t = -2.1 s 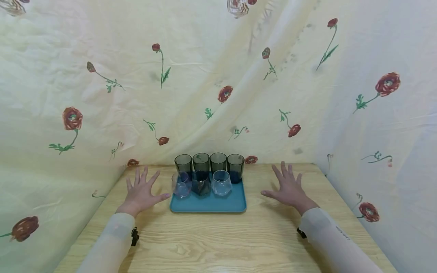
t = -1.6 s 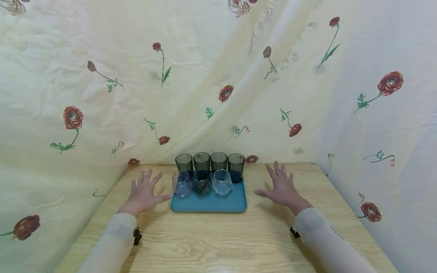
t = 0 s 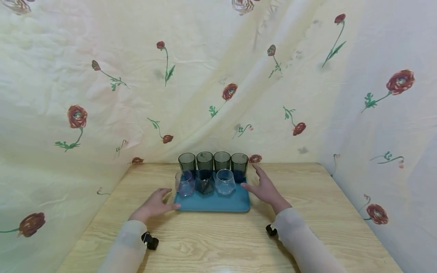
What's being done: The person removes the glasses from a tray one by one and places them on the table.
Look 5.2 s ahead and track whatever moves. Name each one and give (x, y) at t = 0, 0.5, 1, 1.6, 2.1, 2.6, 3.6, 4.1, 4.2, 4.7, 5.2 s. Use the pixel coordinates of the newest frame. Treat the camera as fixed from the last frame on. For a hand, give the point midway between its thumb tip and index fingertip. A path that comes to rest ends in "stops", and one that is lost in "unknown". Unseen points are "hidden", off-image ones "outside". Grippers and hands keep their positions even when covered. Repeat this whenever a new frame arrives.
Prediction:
smoky gray tall glass: (239, 167) (239, 167) (239, 167) (239, 167) (239, 166) (239, 166) (242, 166) (249, 162) (250, 162) (255, 164) (256, 164)
right hand: (255, 173) (255, 168) (252, 167) (250, 168) (249, 168) (249, 169) (249, 170) (256, 167) (257, 167) (263, 167) (264, 167)

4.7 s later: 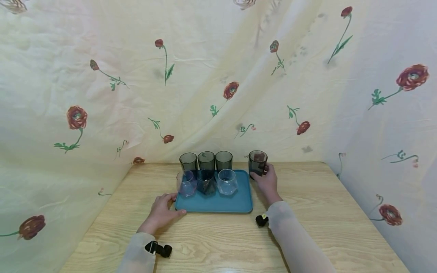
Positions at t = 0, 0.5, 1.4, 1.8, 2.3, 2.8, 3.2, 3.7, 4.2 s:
right hand: (265, 167) (267, 167) (269, 168) (269, 168) (271, 167) (269, 166) (271, 159) (268, 150) (258, 145)

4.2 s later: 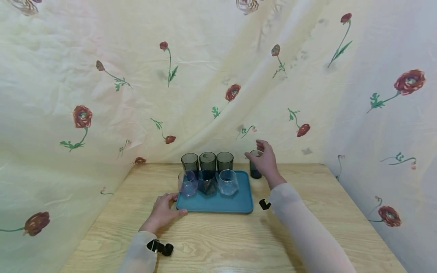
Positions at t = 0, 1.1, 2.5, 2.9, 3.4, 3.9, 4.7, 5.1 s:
smoky gray tall glass: (225, 164) (225, 163) (229, 162) (233, 159) (238, 156) (246, 160) (265, 149) (281, 149)
right hand: (259, 146) (235, 154) (235, 158) (240, 155) (245, 153) (254, 157) (275, 147) (290, 145)

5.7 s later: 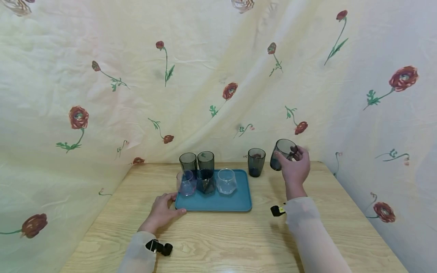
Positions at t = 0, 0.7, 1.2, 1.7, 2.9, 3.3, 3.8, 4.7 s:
smoky gray tall glass: (283, 154) (276, 165) (276, 167) (274, 166) (273, 162) stops
right hand: (293, 147) (287, 158) (286, 160) (284, 160) (283, 159) (282, 159) (281, 159) (279, 149)

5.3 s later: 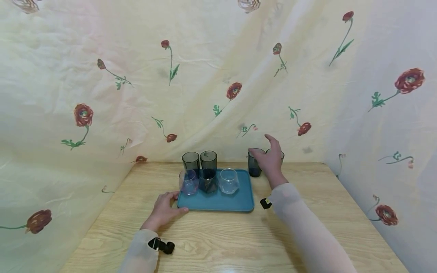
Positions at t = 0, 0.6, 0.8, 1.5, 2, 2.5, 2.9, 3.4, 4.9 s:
smoky gray tall glass: (209, 163) (209, 163) (209, 163) (209, 163) (208, 163) (208, 162) (209, 162) (212, 156) (240, 152)
right hand: (265, 141) (236, 145) (229, 148) (217, 155) (215, 156) (215, 156) (216, 157) (219, 151) (249, 150)

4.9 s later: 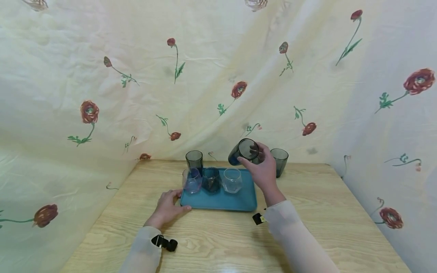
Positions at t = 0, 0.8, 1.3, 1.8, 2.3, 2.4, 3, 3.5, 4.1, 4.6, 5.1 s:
smoky gray tall glass: (244, 152) (267, 145) (287, 141) (305, 140) (310, 147) (309, 149) (301, 161) (299, 166) (298, 169) (298, 168) (297, 165)
right hand: (253, 150) (277, 142) (298, 138) (316, 138) (320, 143) (318, 144) (312, 155) (309, 159) (308, 161) (309, 163) (309, 167)

